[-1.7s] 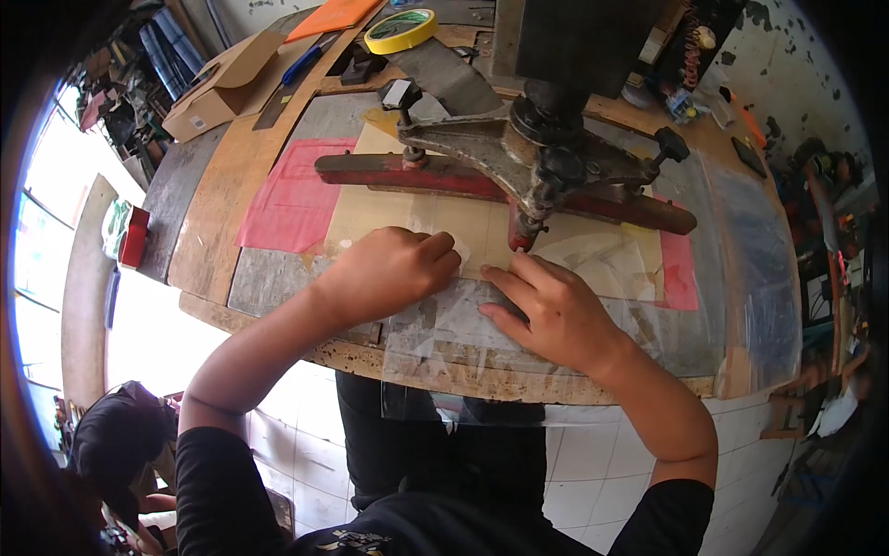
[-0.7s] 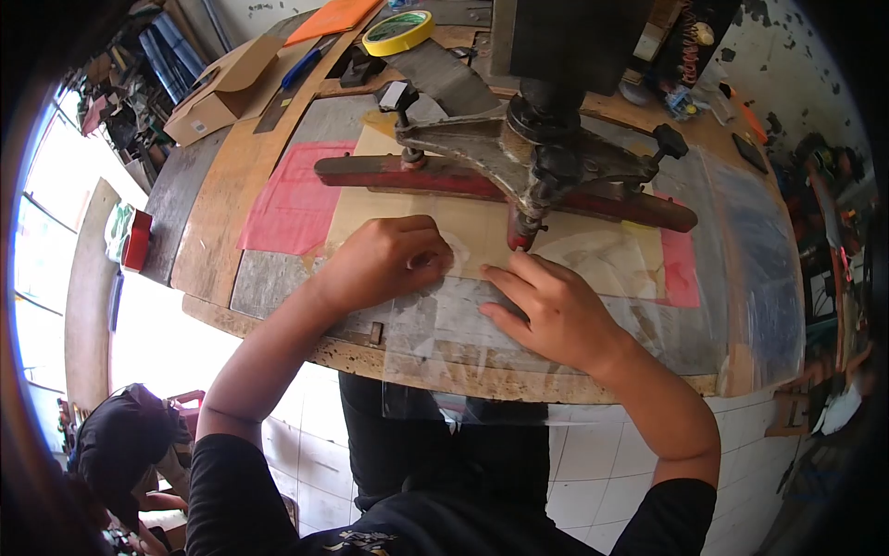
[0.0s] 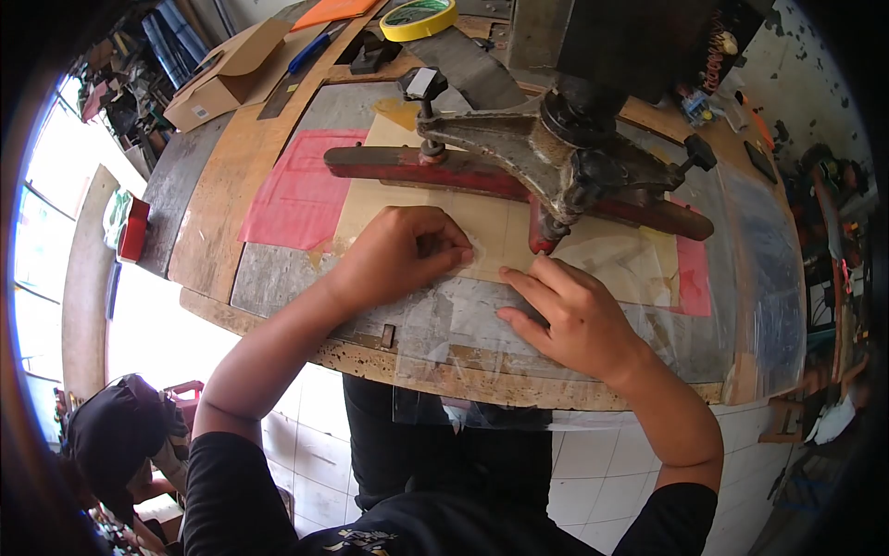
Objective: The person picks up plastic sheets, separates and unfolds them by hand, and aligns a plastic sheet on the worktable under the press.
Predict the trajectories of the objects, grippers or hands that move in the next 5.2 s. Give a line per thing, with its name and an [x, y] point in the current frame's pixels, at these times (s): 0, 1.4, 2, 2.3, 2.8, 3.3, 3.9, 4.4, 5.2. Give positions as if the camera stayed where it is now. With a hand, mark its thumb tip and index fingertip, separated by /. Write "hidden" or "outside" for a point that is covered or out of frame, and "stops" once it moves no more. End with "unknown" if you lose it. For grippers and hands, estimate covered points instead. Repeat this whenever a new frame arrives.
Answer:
clear plastic sheet: [525, 334] [523, 322] [519, 323] [519, 326] [534, 315] [532, 314] [538, 306] stops
left hand: [463, 259]/[457, 251] [417, 253]/[403, 248] [409, 253]/[405, 241] [403, 274]/[416, 248] [373, 315]/[366, 293] [358, 312]/[364, 294] [356, 319]/[359, 304] [353, 326]/[348, 317] [353, 322]/[347, 321]
right hand: [507, 316]/[510, 279] [508, 317]/[508, 278] [512, 324]/[515, 293] [560, 342]/[566, 324] [674, 346]/[682, 330] [678, 347]/[680, 335] [680, 342]/[681, 331] [683, 345]/[682, 339] [695, 352]/[688, 351]

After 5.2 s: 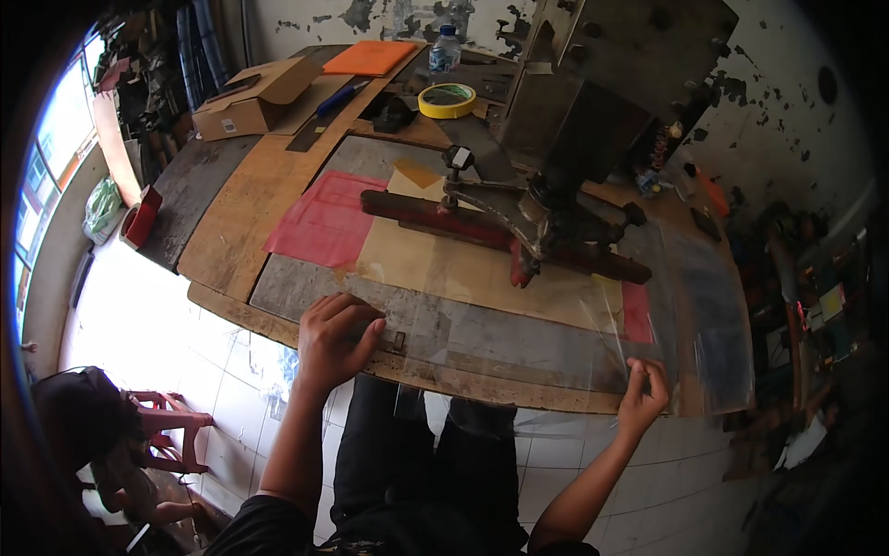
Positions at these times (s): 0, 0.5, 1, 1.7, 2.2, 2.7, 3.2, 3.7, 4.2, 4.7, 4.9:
clear plastic sheet: [511, 334] [511, 333] [511, 333] [511, 333] [510, 333] [510, 332] [510, 332] [509, 327] [509, 336] [496, 350] [501, 359]

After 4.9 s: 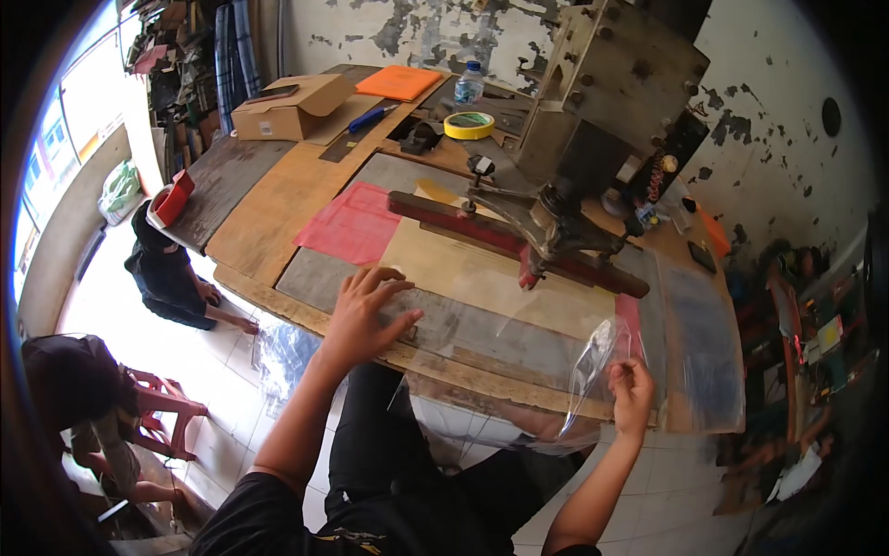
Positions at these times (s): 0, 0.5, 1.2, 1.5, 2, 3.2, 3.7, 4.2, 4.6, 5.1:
clear plastic sheet: [503, 359] [553, 356] [531, 349] [519, 343] [498, 345] [480, 362] [473, 361] [476, 398] [488, 419] [500, 448]
left hand: [416, 312]/[408, 290] [460, 309]/[462, 320] [421, 286]/[426, 290] [416, 283]/[420, 285] [420, 291]/[422, 277] [524, 393]/[529, 353] [518, 417]/[521, 407] [507, 414]/[512, 403] [515, 442]/[525, 426] [521, 446]/[524, 432]
right hand: [613, 365]/[611, 368] [658, 390]/[651, 389] [648, 380]/[649, 376] [630, 375]/[635, 370] [600, 362]/[610, 348] [568, 395]/[581, 382] [552, 409]/[563, 392] [541, 436]/[564, 406] [518, 458]/[536, 407] [522, 448]/[531, 422]

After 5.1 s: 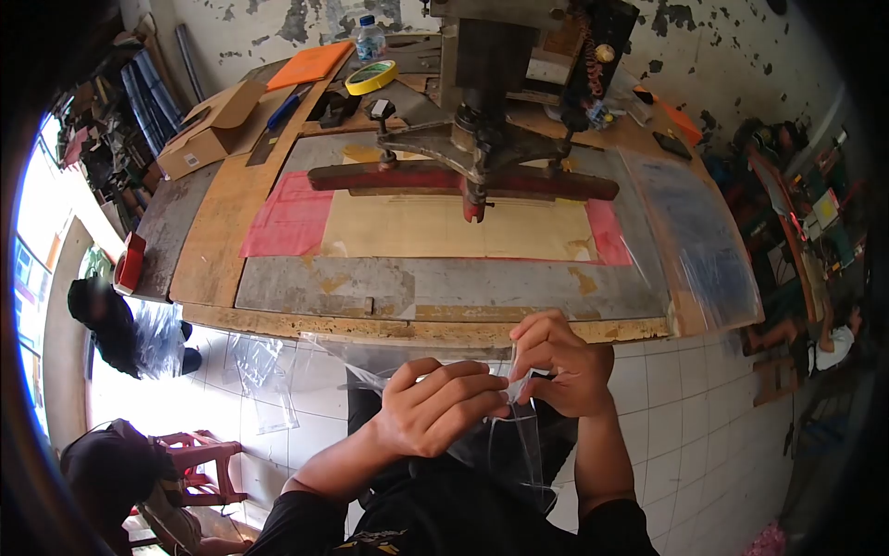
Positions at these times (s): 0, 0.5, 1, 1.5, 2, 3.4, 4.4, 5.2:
clear plastic sheet: [479, 410] [488, 407] [487, 406] [491, 404] [490, 400] [486, 356] [489, 323] [482, 327]
left hand: [503, 403]/[496, 389] [508, 374]/[496, 364] [496, 368]/[500, 360] [506, 368]/[495, 357] [492, 367]/[496, 361] [433, 346]/[442, 334] [410, 273]/[415, 259] [412, 299]/[398, 257]
right hand: [508, 403]/[510, 372] [506, 406]/[513, 358] [510, 379]/[520, 355] [521, 367]/[528, 354] [527, 363]/[533, 349] [599, 305]/[597, 300] [596, 266]/[596, 267] [592, 269]/[593, 269]

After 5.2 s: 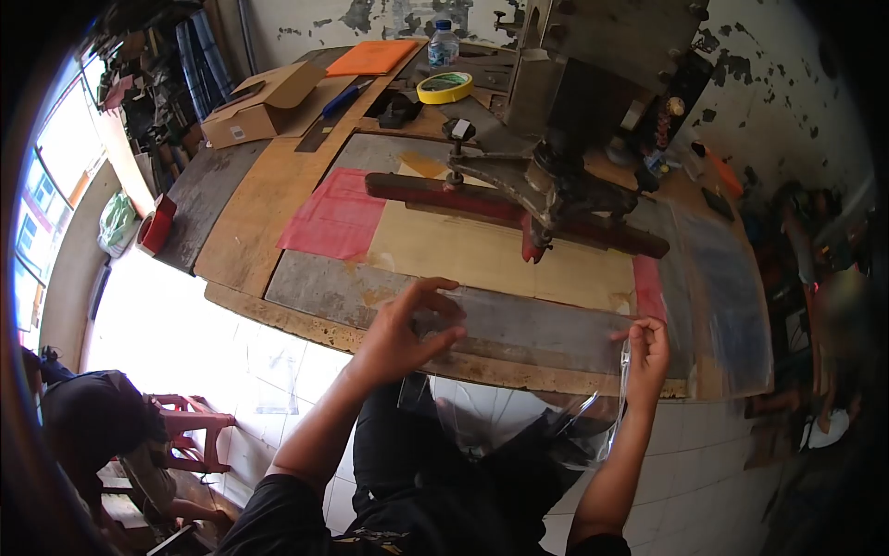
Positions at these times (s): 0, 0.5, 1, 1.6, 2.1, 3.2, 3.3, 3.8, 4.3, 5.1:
clear plastic sheet: [521, 368] [522, 373] [514, 377] [503, 385] [488, 384] [489, 392] [489, 392] [500, 386] [534, 383] [537, 383]
left hand: [460, 332]/[452, 287] [450, 318]/[446, 311] [446, 320]/[443, 319] [465, 327]/[474, 301] [465, 330]/[476, 302] [471, 323]/[479, 326] [470, 323]/[478, 326] [468, 323]/[476, 326] [464, 316]/[470, 324] [462, 314]/[466, 322]
right hand: [632, 327]/[632, 326] [638, 339]/[637, 336] [615, 345]/[608, 343] [559, 356]/[583, 313] [521, 331]/[524, 329] [522, 336]/[525, 331] [523, 335]/[525, 331] [559, 357]/[563, 326] [632, 385]/[642, 363] [634, 385]/[639, 365]

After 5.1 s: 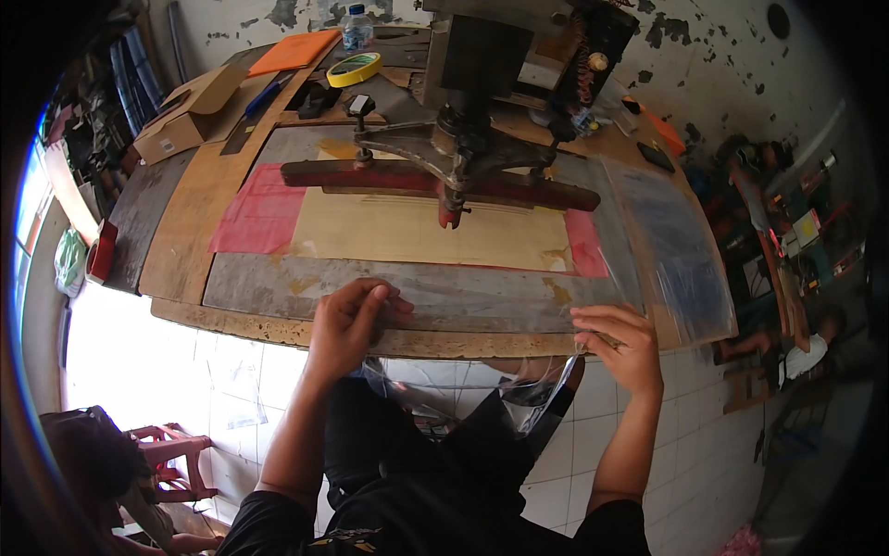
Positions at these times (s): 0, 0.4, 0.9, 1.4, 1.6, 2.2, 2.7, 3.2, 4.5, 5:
clear plastic sheet: [469, 350] [472, 354] [476, 358] [476, 356] [476, 356] [476, 357] [476, 362] [490, 367] [473, 342] [484, 344]
left hand: [381, 288]/[390, 296] [382, 290]/[390, 298] [379, 291]/[387, 298] [380, 290]/[390, 295] [379, 290]/[391, 296] [383, 291]/[393, 298] [376, 335]/[385, 334] [389, 345]/[392, 345] [407, 289]/[419, 259] [413, 308]/[413, 302]
right hand: [577, 341]/[579, 319] [579, 345]/[593, 333] [592, 332]/[593, 330] [590, 329]/[595, 324] [590, 328]/[592, 323] [587, 328]/[582, 315] [576, 337]/[577, 330] [614, 357]/[614, 348] [592, 315]/[585, 312] [598, 316]/[592, 316]

